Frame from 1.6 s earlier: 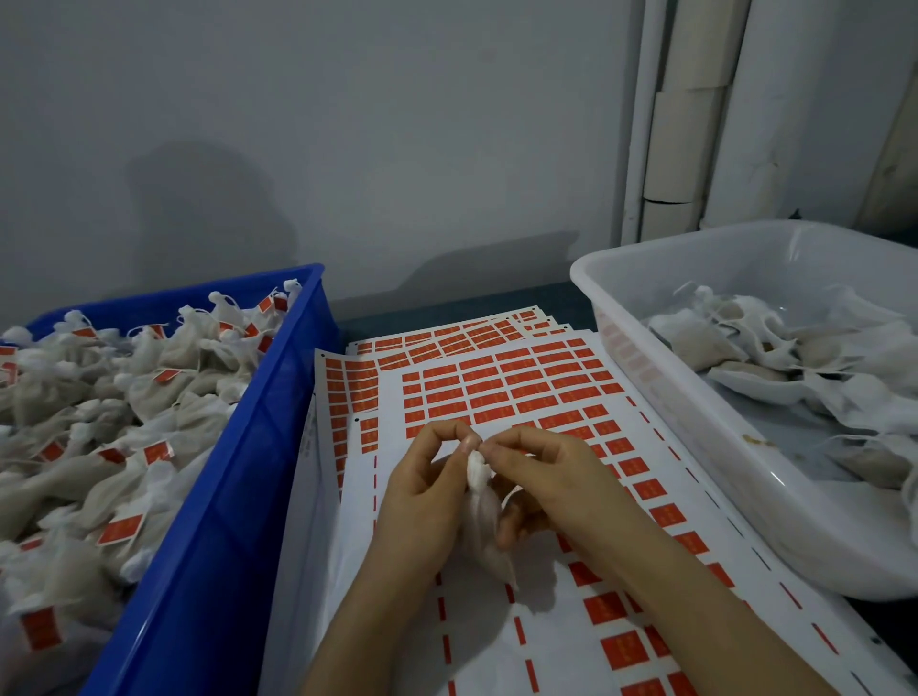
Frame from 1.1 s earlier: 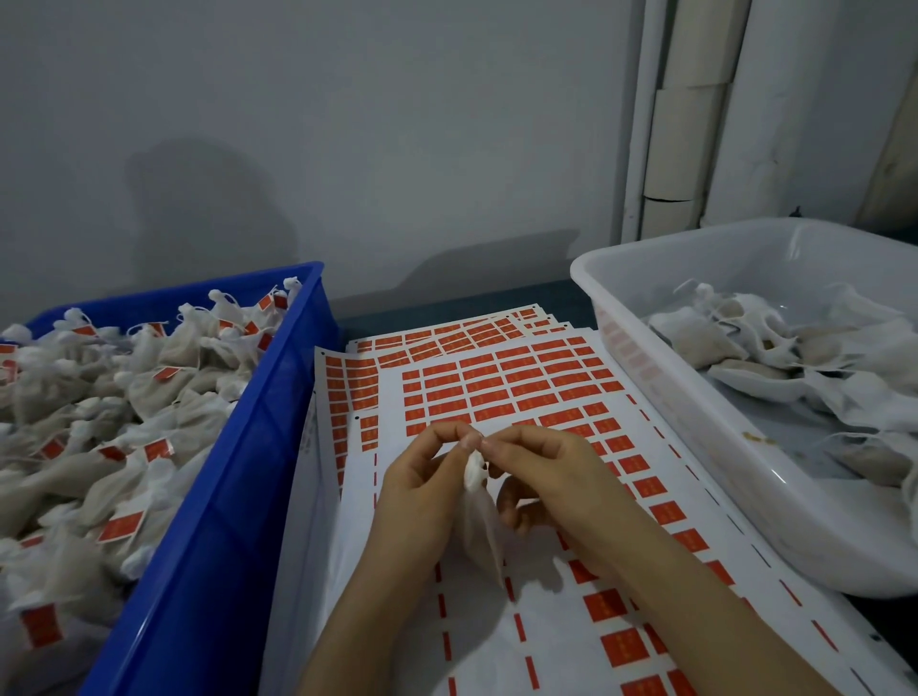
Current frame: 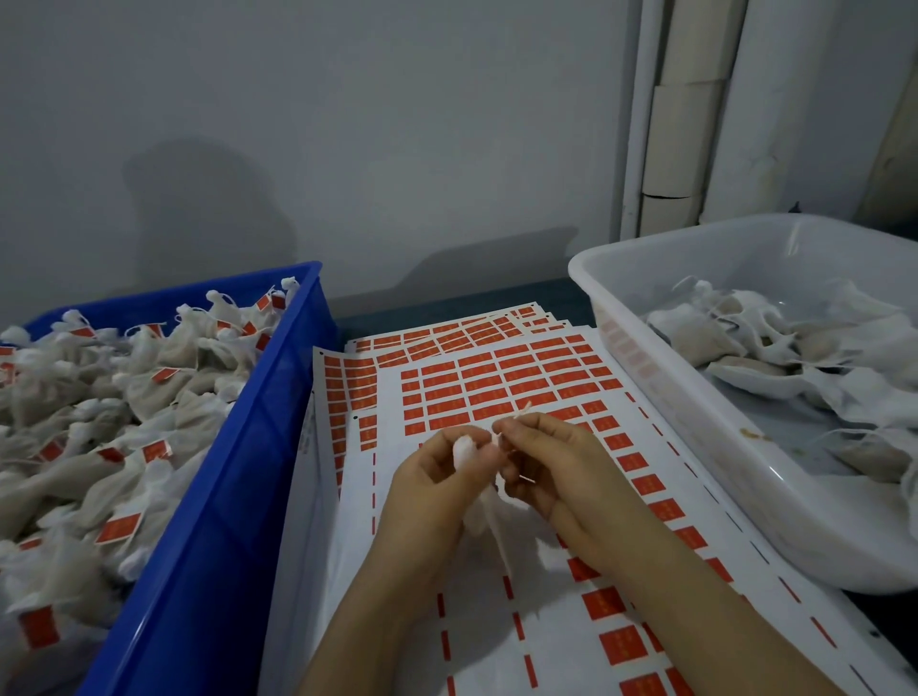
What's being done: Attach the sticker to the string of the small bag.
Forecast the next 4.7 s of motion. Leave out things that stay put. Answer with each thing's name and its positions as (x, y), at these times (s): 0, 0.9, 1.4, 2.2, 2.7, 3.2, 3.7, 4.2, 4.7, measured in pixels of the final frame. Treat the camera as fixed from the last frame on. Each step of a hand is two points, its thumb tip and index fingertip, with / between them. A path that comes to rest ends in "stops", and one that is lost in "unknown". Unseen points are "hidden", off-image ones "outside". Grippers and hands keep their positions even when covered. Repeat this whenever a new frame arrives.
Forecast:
small white drawstring bag: (485, 505) (491, 532) (512, 565) (526, 582) (492, 591) (492, 596) (493, 589) (482, 584) (480, 565)
red label sticker: hidden hidden hidden hidden (483, 453) (479, 452) (479, 448) (501, 431) (526, 412)
left hand: (486, 437)/(497, 427) (509, 460)/(504, 451) (507, 462)/(517, 475) (503, 456)/(512, 466) (503, 469)/(510, 504) (507, 468)/(508, 503) (502, 464)/(513, 500) (492, 454)/(508, 475) (468, 445)/(478, 423)
right hand: (497, 422)/(485, 427) (518, 406)/(513, 424) (508, 414)/(497, 428) (502, 417)/(492, 426) (474, 454)/(479, 409) (467, 465)/(468, 426) (467, 460)/(471, 424) (484, 431)/(487, 433) (536, 390)/(533, 393)

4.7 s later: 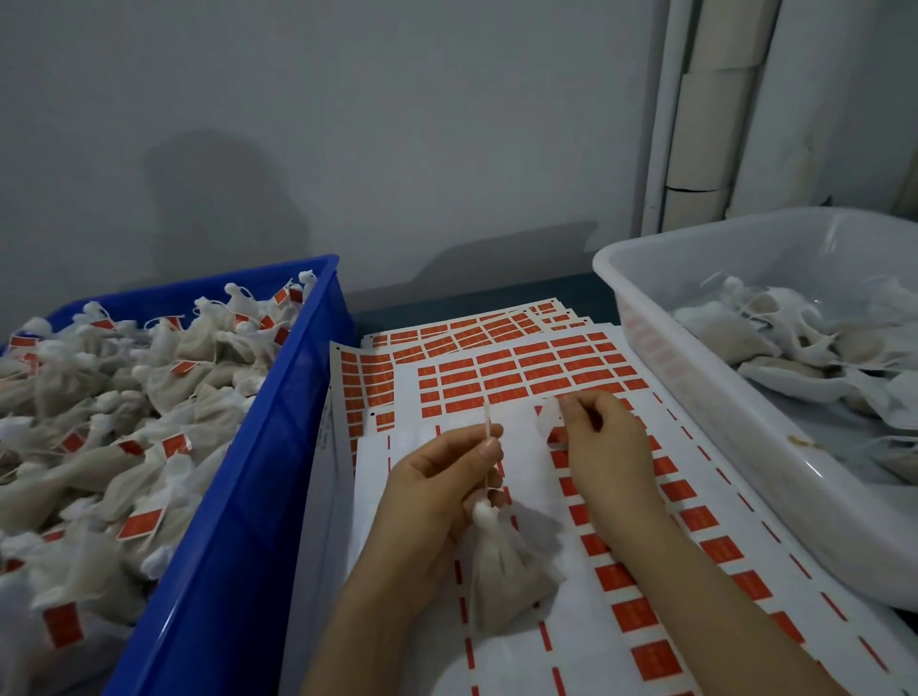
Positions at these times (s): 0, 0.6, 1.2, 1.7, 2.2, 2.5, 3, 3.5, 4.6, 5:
small white drawstring bag: (506, 571) (502, 562) (504, 565) (503, 564) (503, 560) (500, 555) (498, 560) (490, 545) (480, 538) (482, 540)
red label sticker: (551, 412) (525, 404) (475, 431) (483, 433) (494, 424) (484, 426) (494, 435) (489, 427) (479, 420) (481, 419)
left hand: (494, 446)/(503, 424) (466, 426)/(473, 414) (469, 430)/(477, 416) (473, 429)/(489, 413) (508, 443)/(501, 417) (478, 431)/(485, 418) (486, 440)/(484, 414) (492, 435)/(477, 415) (459, 420)/(458, 409) (462, 421)/(462, 412)
right hand: (561, 390)/(558, 392) (522, 392)/(522, 379) (485, 425)/(493, 381) (487, 418)/(499, 382) (500, 407)/(511, 384) (503, 407)/(501, 389) (494, 412)/(503, 416) (499, 404)/(504, 407) (487, 422)/(498, 415) (493, 411)/(510, 399)

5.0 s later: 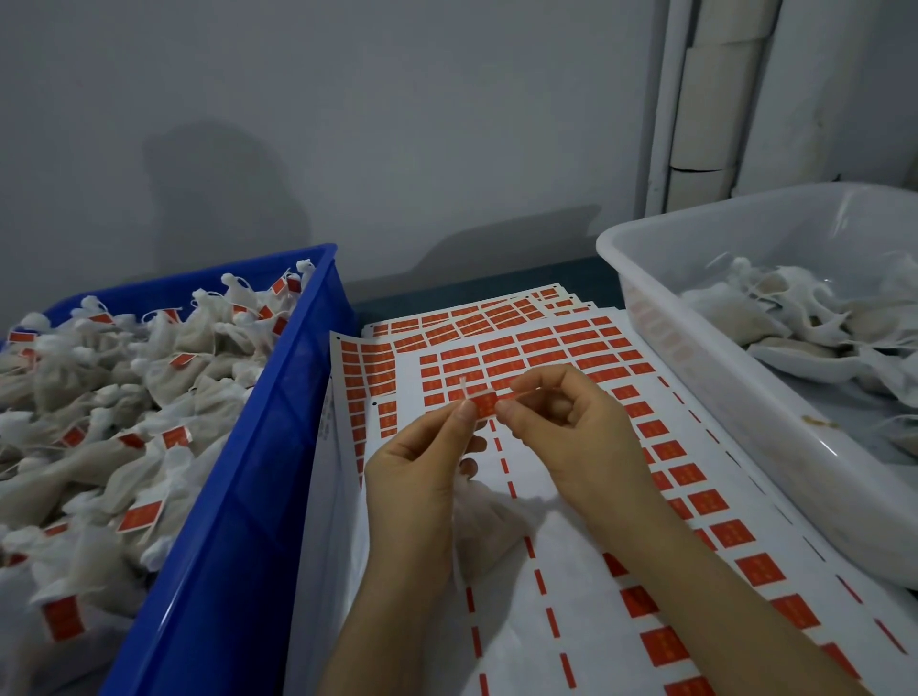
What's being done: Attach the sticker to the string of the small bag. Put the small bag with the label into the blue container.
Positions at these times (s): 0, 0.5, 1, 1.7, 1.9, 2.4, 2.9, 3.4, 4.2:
small white drawstring bag: (486, 527) (486, 527) (487, 529) (491, 531) (496, 535) (486, 530) (479, 530) (492, 470) (506, 447)
red label sticker: (483, 405) (484, 406) (490, 409) (486, 414) (484, 419) (487, 416) (464, 408) (446, 394) (469, 433)
left hand: (465, 407)/(464, 398) (466, 409)/(469, 402) (472, 413)/(472, 399) (469, 405)/(474, 402) (480, 412)/(483, 410) (462, 404)/(470, 402) (441, 402)/(445, 394) (428, 394)/(458, 407) (500, 420)/(491, 409)
right hand: (495, 396)/(513, 383) (494, 398)/(517, 384) (498, 392)/(501, 391) (504, 389)/(500, 396) (487, 411)/(495, 412) (491, 405)/(497, 406) (441, 464)/(453, 458) (492, 404)/(492, 425) (507, 390)/(504, 398)

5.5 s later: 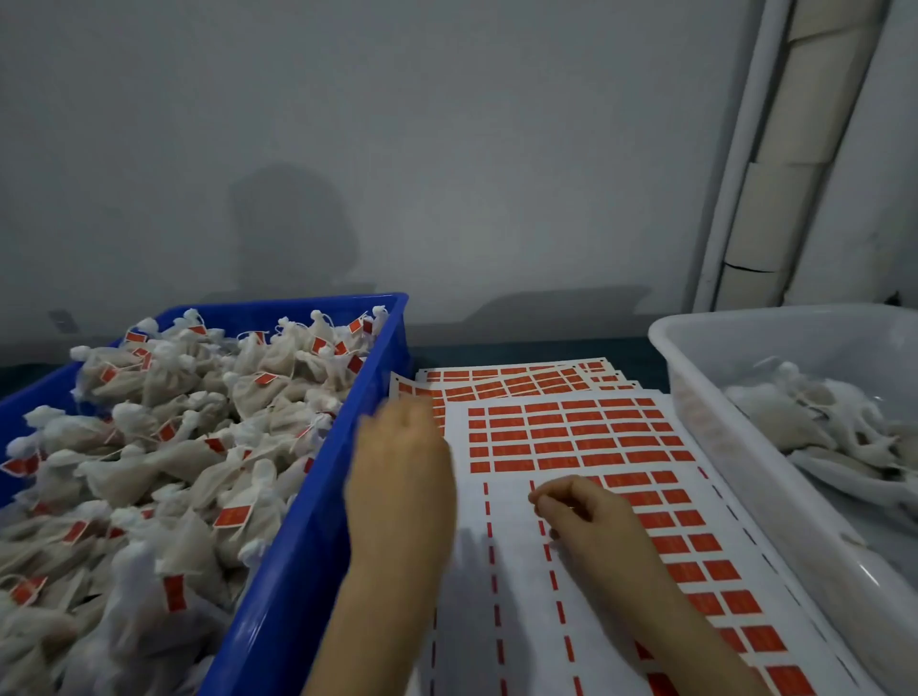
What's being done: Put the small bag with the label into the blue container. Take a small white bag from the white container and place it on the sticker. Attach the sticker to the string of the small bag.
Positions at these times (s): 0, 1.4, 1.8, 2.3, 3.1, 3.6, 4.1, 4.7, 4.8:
partly used sheet of red stickers: (577, 617) (603, 638) (626, 624) (640, 638) (590, 581) stops
small white drawstring bag: (843, 476) (843, 476) (837, 468) (828, 397) (568, 497) (572, 503) stops
left hand: (440, 434)/(429, 399) (508, 522)/(495, 472) outside (547, 631)/(539, 558) (480, 469)/(499, 493) (497, 488)/(495, 491) (525, 494)/(512, 510) (483, 485)/(474, 484) (460, 484)/(462, 478)
right hand: (534, 492)/(527, 495) (878, 574)/(844, 519) (872, 495)/(854, 464) (883, 347)/(890, 382) (583, 478)/(574, 458) (596, 479)/(583, 461) (583, 476)/(591, 480) (591, 476)/(595, 478) (593, 475)/(597, 478)

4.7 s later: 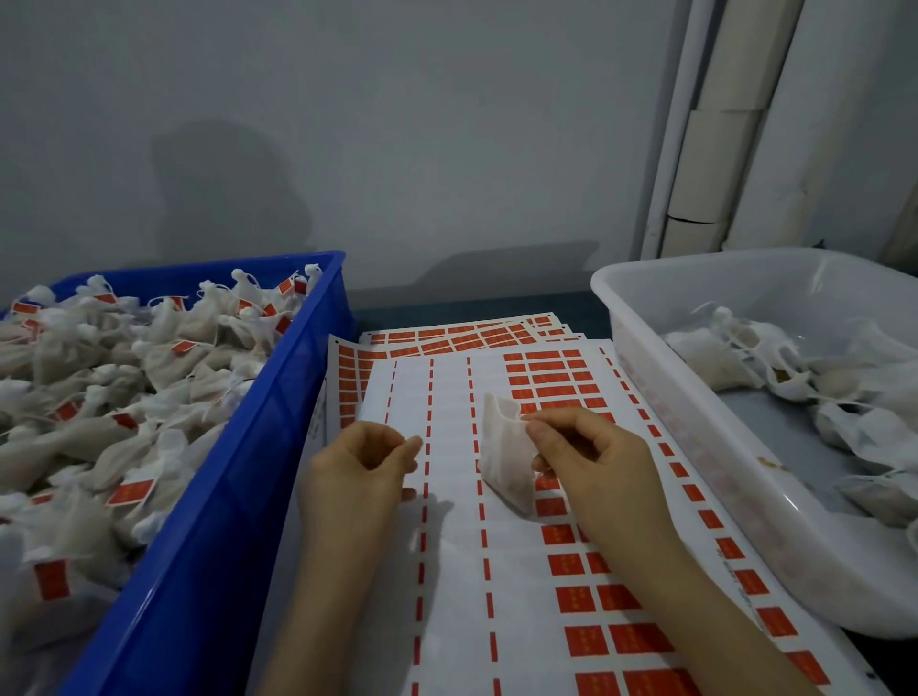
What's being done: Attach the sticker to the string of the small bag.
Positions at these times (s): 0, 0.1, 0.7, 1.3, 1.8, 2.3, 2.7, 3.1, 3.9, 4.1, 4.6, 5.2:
small white drawstring bag: (508, 455) (508, 455) (507, 456) (508, 457) (489, 423) (515, 449) hidden hidden (523, 446) (536, 442) (528, 446) (522, 438)
left hand: (421, 440)/(411, 440) (397, 442)/(398, 435) (406, 455)/(388, 427) (345, 548)/(331, 456) (522, 396)/(554, 415) (510, 402)/(522, 414) (499, 407)/(518, 420) (498, 411)/(524, 429) (509, 395)/(516, 433) (564, 443)/(542, 392) (538, 428)/(539, 407) (531, 447)/(531, 429)
right hand: (526, 421)/(529, 423) (528, 421)/(531, 422) (527, 424)/(529, 426) (525, 421)/(527, 423) (527, 425)/(519, 412) (530, 428)/(529, 430) (510, 491)/(510, 515) (521, 498)/(529, 523) (569, 414)/(529, 416) (613, 392)/(579, 403) (611, 375)/(610, 416) (537, 430)/(551, 408)

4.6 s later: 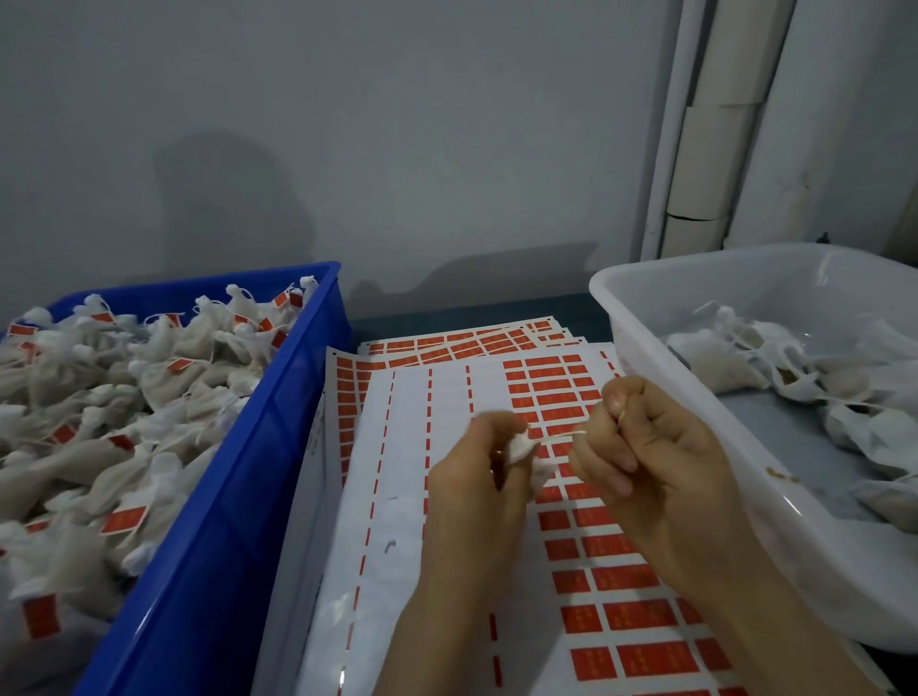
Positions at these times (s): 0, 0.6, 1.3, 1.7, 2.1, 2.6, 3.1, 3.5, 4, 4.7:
small white drawstring bag: (528, 462) (523, 452) (503, 470) (513, 480) (514, 463) (499, 458) (503, 448) (522, 476) (549, 507) (524, 499)
left hand: (539, 441)/(538, 420) (532, 459)/(532, 441) (529, 437)/(533, 481) (520, 469)/(516, 444) (499, 445)/(489, 446) (489, 438)/(497, 471) (510, 424)/(518, 418) (508, 435)/(531, 426) (556, 462)/(573, 458) (500, 415)/(518, 424)
right hand: (610, 389)/(610, 432) (537, 443)/(551, 420) (505, 521)/(510, 518) (506, 519)/(513, 524) (522, 487)/(517, 483) (515, 481)/(520, 471) (508, 470)/(512, 469) (544, 437)/(535, 436) (548, 438)/(533, 429) (549, 435)/(524, 411)

